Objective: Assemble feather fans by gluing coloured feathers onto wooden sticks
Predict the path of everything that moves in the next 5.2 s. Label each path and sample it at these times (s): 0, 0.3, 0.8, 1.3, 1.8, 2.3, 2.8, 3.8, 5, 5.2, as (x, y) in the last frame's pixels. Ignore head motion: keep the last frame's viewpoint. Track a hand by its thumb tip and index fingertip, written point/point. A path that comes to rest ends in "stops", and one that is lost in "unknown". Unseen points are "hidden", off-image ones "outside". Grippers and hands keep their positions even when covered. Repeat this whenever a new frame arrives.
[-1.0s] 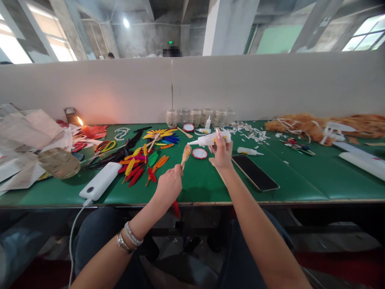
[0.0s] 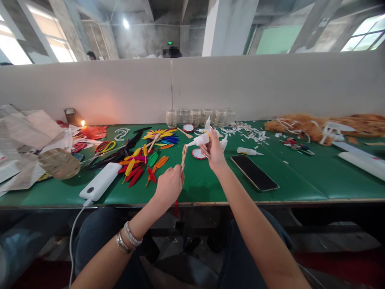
white glue bottle: (207, 137) (207, 136) (206, 139) (213, 136) (205, 145) (203, 150) (202, 150) (199, 150) (209, 137) (206, 138)

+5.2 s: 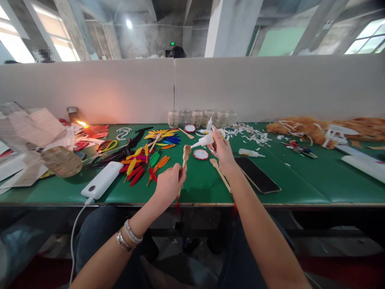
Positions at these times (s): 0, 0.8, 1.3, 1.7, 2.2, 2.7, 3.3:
wooden stick with red tassel: (183, 169) (184, 169) (184, 169) (184, 168) (184, 167) (181, 166) (177, 185)
white glue bottle: (209, 139) (209, 138) (208, 140) (211, 139) (211, 139) (223, 132) (222, 133)
left hand: (184, 171)/(180, 173) (185, 171)/(181, 174) (185, 170)/(180, 174) (184, 169)/(180, 173) (183, 169)/(181, 173) (180, 167)/(181, 173) (178, 178)/(173, 183)
right hand: (215, 127)/(216, 147) (213, 128)/(213, 149) (212, 129)/(212, 148) (216, 127)/(216, 147) (218, 127)/(218, 147) (239, 125)/(225, 137) (233, 124)/(219, 133)

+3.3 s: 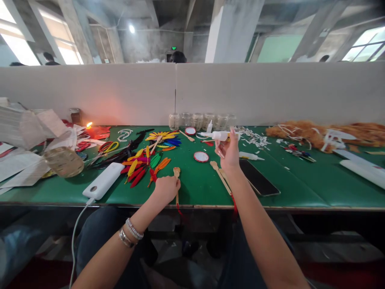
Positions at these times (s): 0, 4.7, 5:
white glue bottle: (221, 136) (212, 149) (212, 149)
yellow feather: hidden (134, 160) (136, 141)
left hand: (179, 179)/(174, 185) (139, 169)/(138, 162) (148, 163)/(143, 148)
right hand: (232, 128)/(219, 137) (150, 167)/(150, 158) (150, 161)/(151, 153)

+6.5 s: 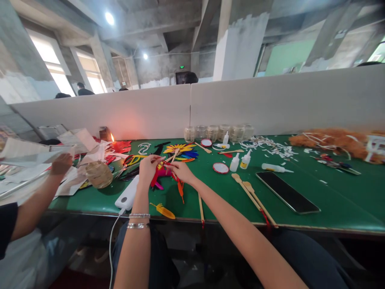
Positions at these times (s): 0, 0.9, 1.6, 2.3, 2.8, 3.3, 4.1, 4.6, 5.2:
bunch of magenta feathers: (156, 181) (156, 181) (156, 181) (156, 181) (156, 181) (156, 181) (157, 161) (157, 150) (152, 155)
yellow feather: (137, 160) (144, 154) hidden hidden hidden hidden hidden hidden hidden
left hand: (162, 158)/(162, 159) (157, 163)/(161, 158) (166, 172)/(164, 154) (175, 173)/(166, 151) (170, 163)/(166, 155) (161, 156)/(158, 156) (153, 161)/(151, 161) (164, 154)/(161, 155) (156, 156)/(152, 159)
right hand: (167, 166)/(169, 173) (160, 219)/(165, 205) (169, 167)/(173, 170) (180, 151)/(176, 156) (169, 166)/(169, 172) (173, 173)/(175, 182) (186, 167)/(183, 167) (168, 173)/(169, 166) (185, 155)/(184, 166)

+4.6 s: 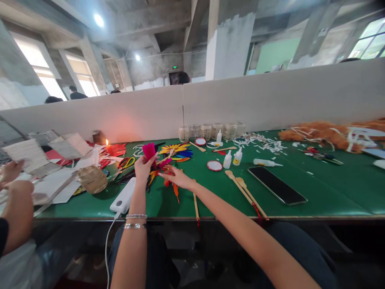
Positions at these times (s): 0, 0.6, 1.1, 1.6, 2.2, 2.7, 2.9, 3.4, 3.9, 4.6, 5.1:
wooden stick with red tassel: (196, 202) (196, 202) (196, 202) (196, 199) (193, 189) (175, 175) (179, 174) (162, 170) (145, 169) (196, 182) (201, 183)
single magenta feather: hidden (183, 157) (208, 159) (210, 166) (236, 154) (266, 149) (227, 157) (219, 194) (264, 161) (216, 186) (225, 163)
bunch of magenta feathers: (149, 152) (145, 156) (164, 167) (166, 171) stops
left hand: (157, 155)/(154, 156) (150, 157)/(147, 160) (173, 166)/(171, 164) (200, 191)/(191, 196) (194, 182)/(191, 187) (176, 163)/(174, 168) (183, 168)/(179, 173) (160, 160)/(160, 163) (142, 159)/(144, 163) (200, 175)/(194, 179) (203, 177)/(198, 182)
right hand: (162, 174)/(163, 166) (178, 155)/(178, 166) (200, 158)/(201, 168) (204, 166)/(208, 176) (231, 151)/(230, 163) (256, 144)/(250, 153) (223, 157)/(217, 158) (216, 196)/(225, 203) (256, 161)/(253, 169) (213, 186)/(212, 198) (220, 162)/(210, 163)

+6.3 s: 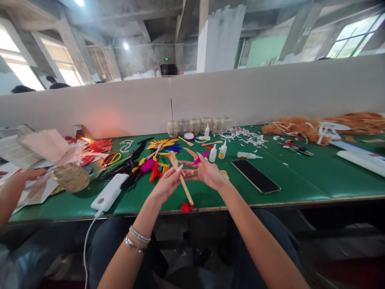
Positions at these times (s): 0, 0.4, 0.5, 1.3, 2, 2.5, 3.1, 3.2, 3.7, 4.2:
wooden stick with red tassel: (181, 177) (163, 169) (166, 169) (183, 186) (183, 187) (185, 186) stops
single magenta feather: (202, 157) (219, 152) (217, 151) (214, 156) stops
left hand: (180, 169)/(181, 169) (164, 161)/(164, 165) (168, 163)/(166, 168) (188, 176)/(187, 180) (188, 178)/(187, 181) (191, 179)/(185, 182) stops
right hand: (199, 153)/(186, 150) (214, 153)/(211, 162) (213, 151)/(209, 160) (209, 152)/(209, 169) (205, 154)/(204, 168) (207, 153)/(207, 168) (204, 154)/(204, 168) stops

